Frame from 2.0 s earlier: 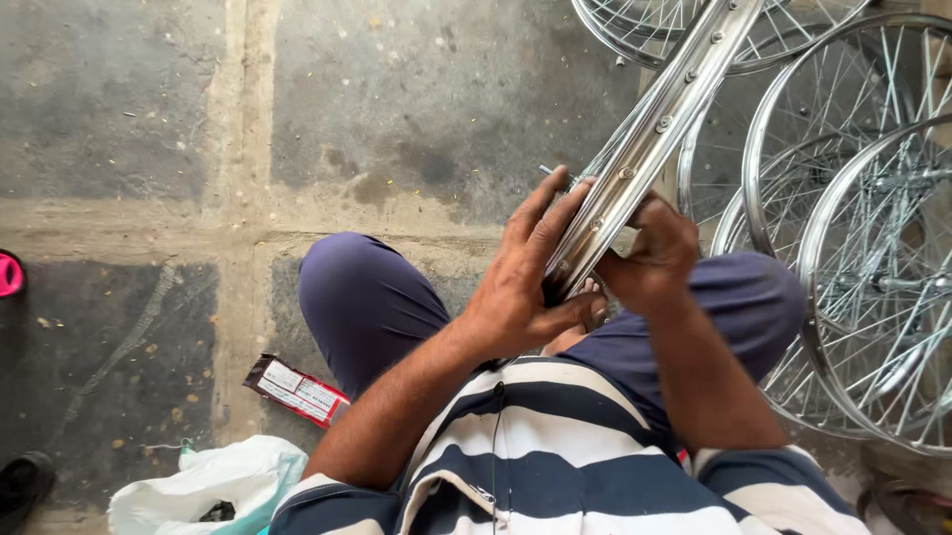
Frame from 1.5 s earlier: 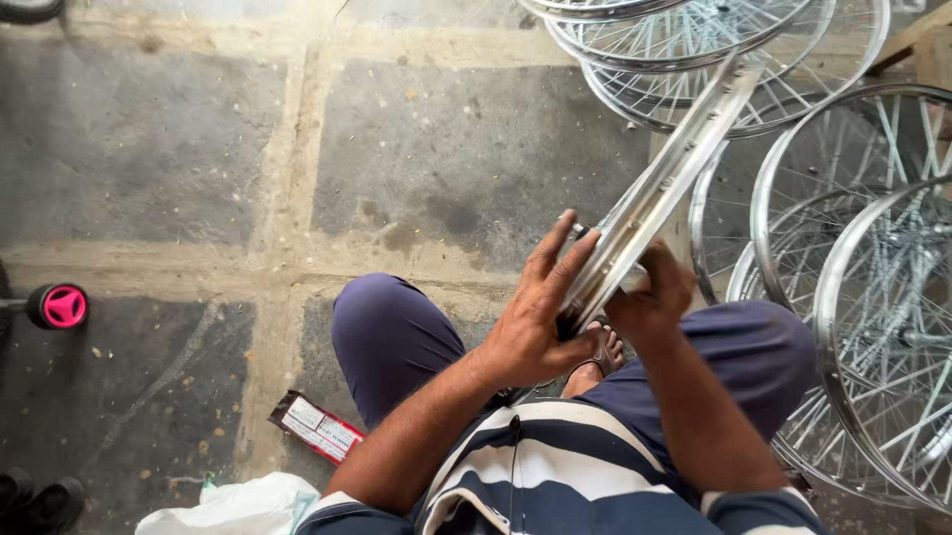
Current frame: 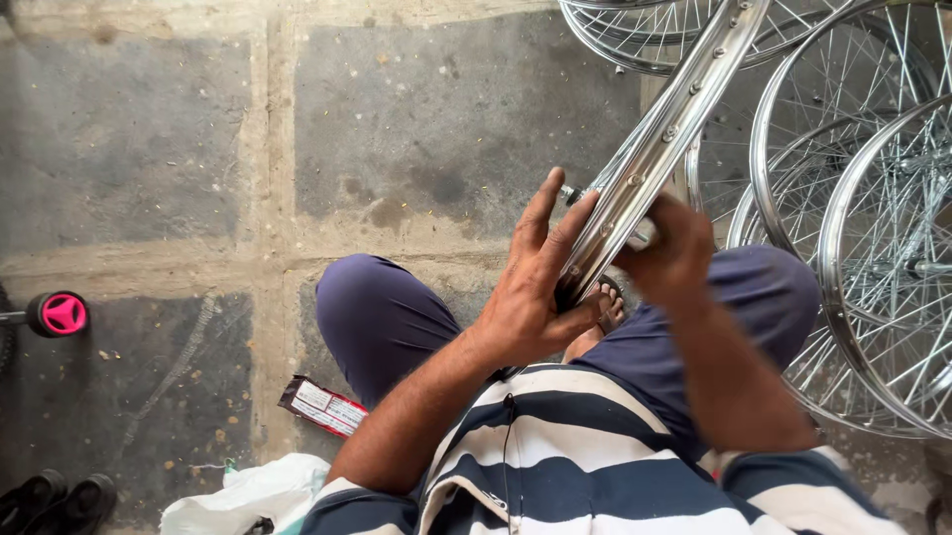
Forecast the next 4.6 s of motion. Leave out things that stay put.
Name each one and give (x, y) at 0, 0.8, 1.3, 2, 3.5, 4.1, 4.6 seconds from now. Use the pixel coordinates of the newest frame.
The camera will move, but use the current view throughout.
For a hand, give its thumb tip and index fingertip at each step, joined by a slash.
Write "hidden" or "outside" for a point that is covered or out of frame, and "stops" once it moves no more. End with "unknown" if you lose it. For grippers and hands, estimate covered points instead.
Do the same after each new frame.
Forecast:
chrome spoked bicycle wheel: (652, 153) (632, 156) (626, 166) (605, 184) (628, 200) (642, 192) (636, 191)
left hand: (603, 306)/(588, 196) (605, 308)/(573, 196) (579, 316)/(569, 267) (525, 269)/(548, 255) (584, 229)/(610, 218) (593, 232)/(620, 223) (583, 229)/(616, 224)
right hand: (600, 231)/(610, 198) (605, 239)/(596, 202) (622, 243)/(620, 217) (605, 224)/(609, 185) (591, 256)/(597, 211) (604, 254)/(607, 213) (598, 265)/(594, 217)

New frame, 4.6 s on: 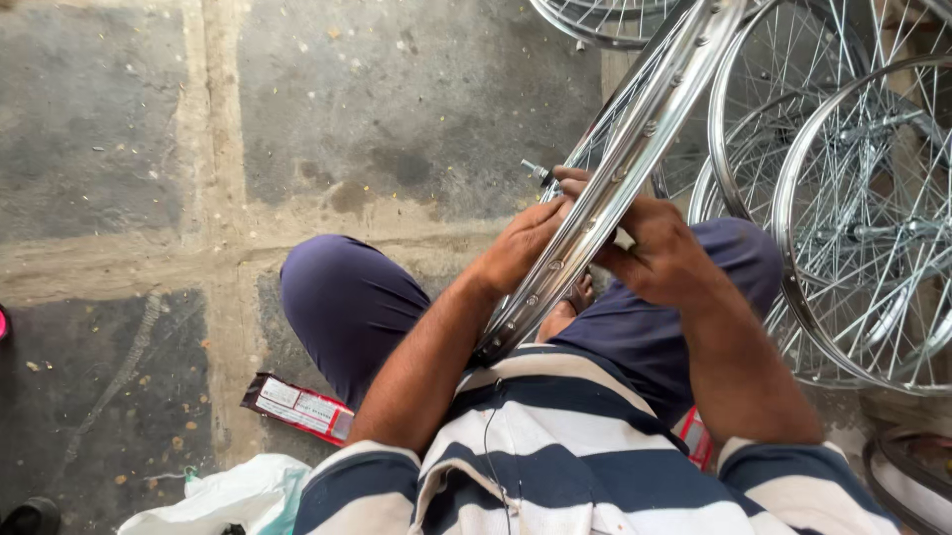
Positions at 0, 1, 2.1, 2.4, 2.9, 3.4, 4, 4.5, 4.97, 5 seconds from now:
chrome spoked bicycle wheel: (617, 171) (605, 176) (594, 170) (601, 170) (590, 146) (582, 142) (583, 147) (589, 144) (590, 152) (592, 143)
left hand: (562, 210)/(592, 205) (548, 207)/(586, 208) (545, 212)/(577, 215) (547, 201)/(558, 190) (571, 245)/(551, 115) (565, 274)/(522, 157) (561, 279)/(520, 159) (557, 279)/(524, 158) stops
right hand: (583, 246)/(581, 196) (557, 227)/(580, 198) (573, 251)/(576, 212) (565, 242)/(563, 205) (587, 213)/(606, 174) (564, 206)/(578, 164) (590, 205)/(569, 171) (547, 184)/(546, 152) (561, 192)/(586, 166) (558, 193)/(584, 180)

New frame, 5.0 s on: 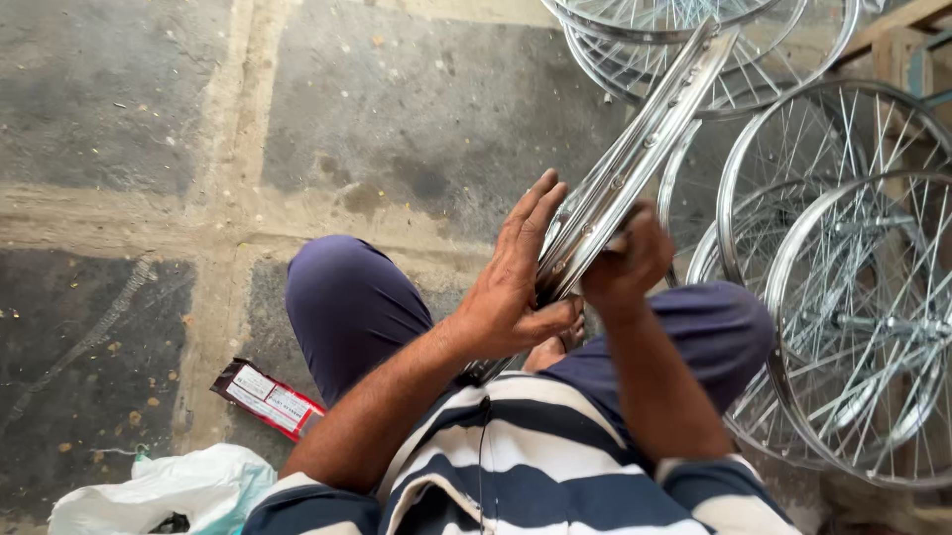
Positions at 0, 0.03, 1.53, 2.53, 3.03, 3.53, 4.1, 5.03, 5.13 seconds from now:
chrome spoked bicycle wheel: (617, 186) (620, 178) (630, 183) (638, 196) (622, 195) (615, 188) (608, 204) (622, 213) (632, 210)
left hand: (570, 303)/(558, 185) (571, 303)/(559, 185) (579, 311)/(557, 192) (578, 320)/(570, 207) (569, 322)/(559, 247) (534, 354)/(533, 320) (513, 251)/(544, 242) (579, 232)/(604, 235) (582, 233)/(605, 229)
right hand: (579, 218)/(608, 198) (576, 219)/(604, 211) (574, 222)/(605, 219) (569, 245)/(572, 214) (590, 267)/(590, 242) (613, 277)/(626, 254) (581, 234)/(602, 227) (588, 262)/(598, 219) (588, 234)/(608, 211)

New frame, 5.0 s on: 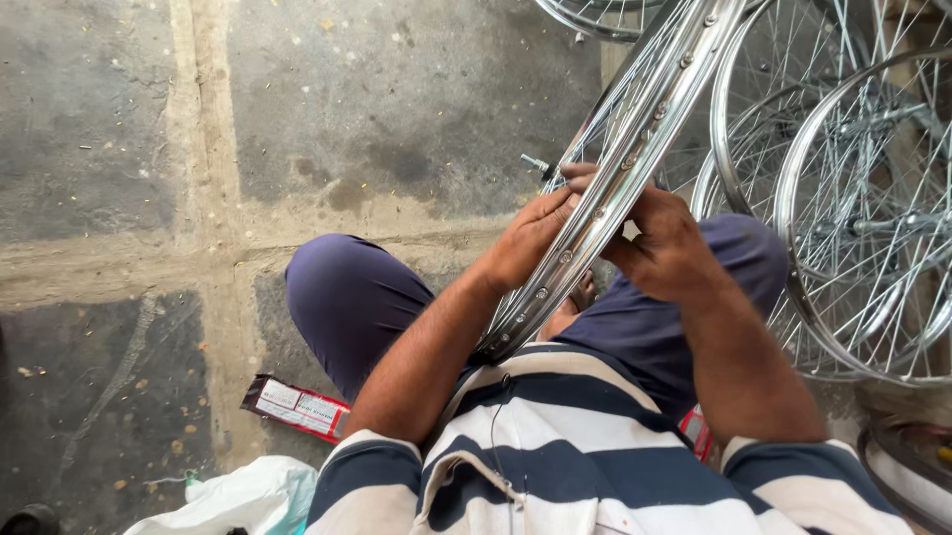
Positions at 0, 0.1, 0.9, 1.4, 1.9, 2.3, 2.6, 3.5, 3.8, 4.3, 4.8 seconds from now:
chrome spoked bicycle wheel: (613, 175) (624, 171) (622, 174) (631, 172) (629, 173) (626, 173) (631, 178) (611, 170) (613, 164) (636, 167) (610, 190)
left hand: (573, 203)/(601, 201) (575, 203)/(600, 194) (569, 215)/(601, 198) (577, 214)/(603, 200) (570, 207)/(601, 205) (571, 216)/(604, 209) (582, 209)/(611, 204) (527, 177)/(561, 164) (589, 270)/(578, 140) (600, 288)/(599, 167) (579, 182)/(610, 192)
right hand: (583, 234)/(586, 188) (580, 204)/(596, 177) (584, 213)/(604, 187) (586, 213)/(610, 194) (585, 234)/(591, 191) (586, 240)/(598, 190) (588, 230)/(598, 193) (576, 233)/(583, 197) (600, 229)/(619, 189) (611, 216)/(625, 168) (605, 235)/(613, 188)

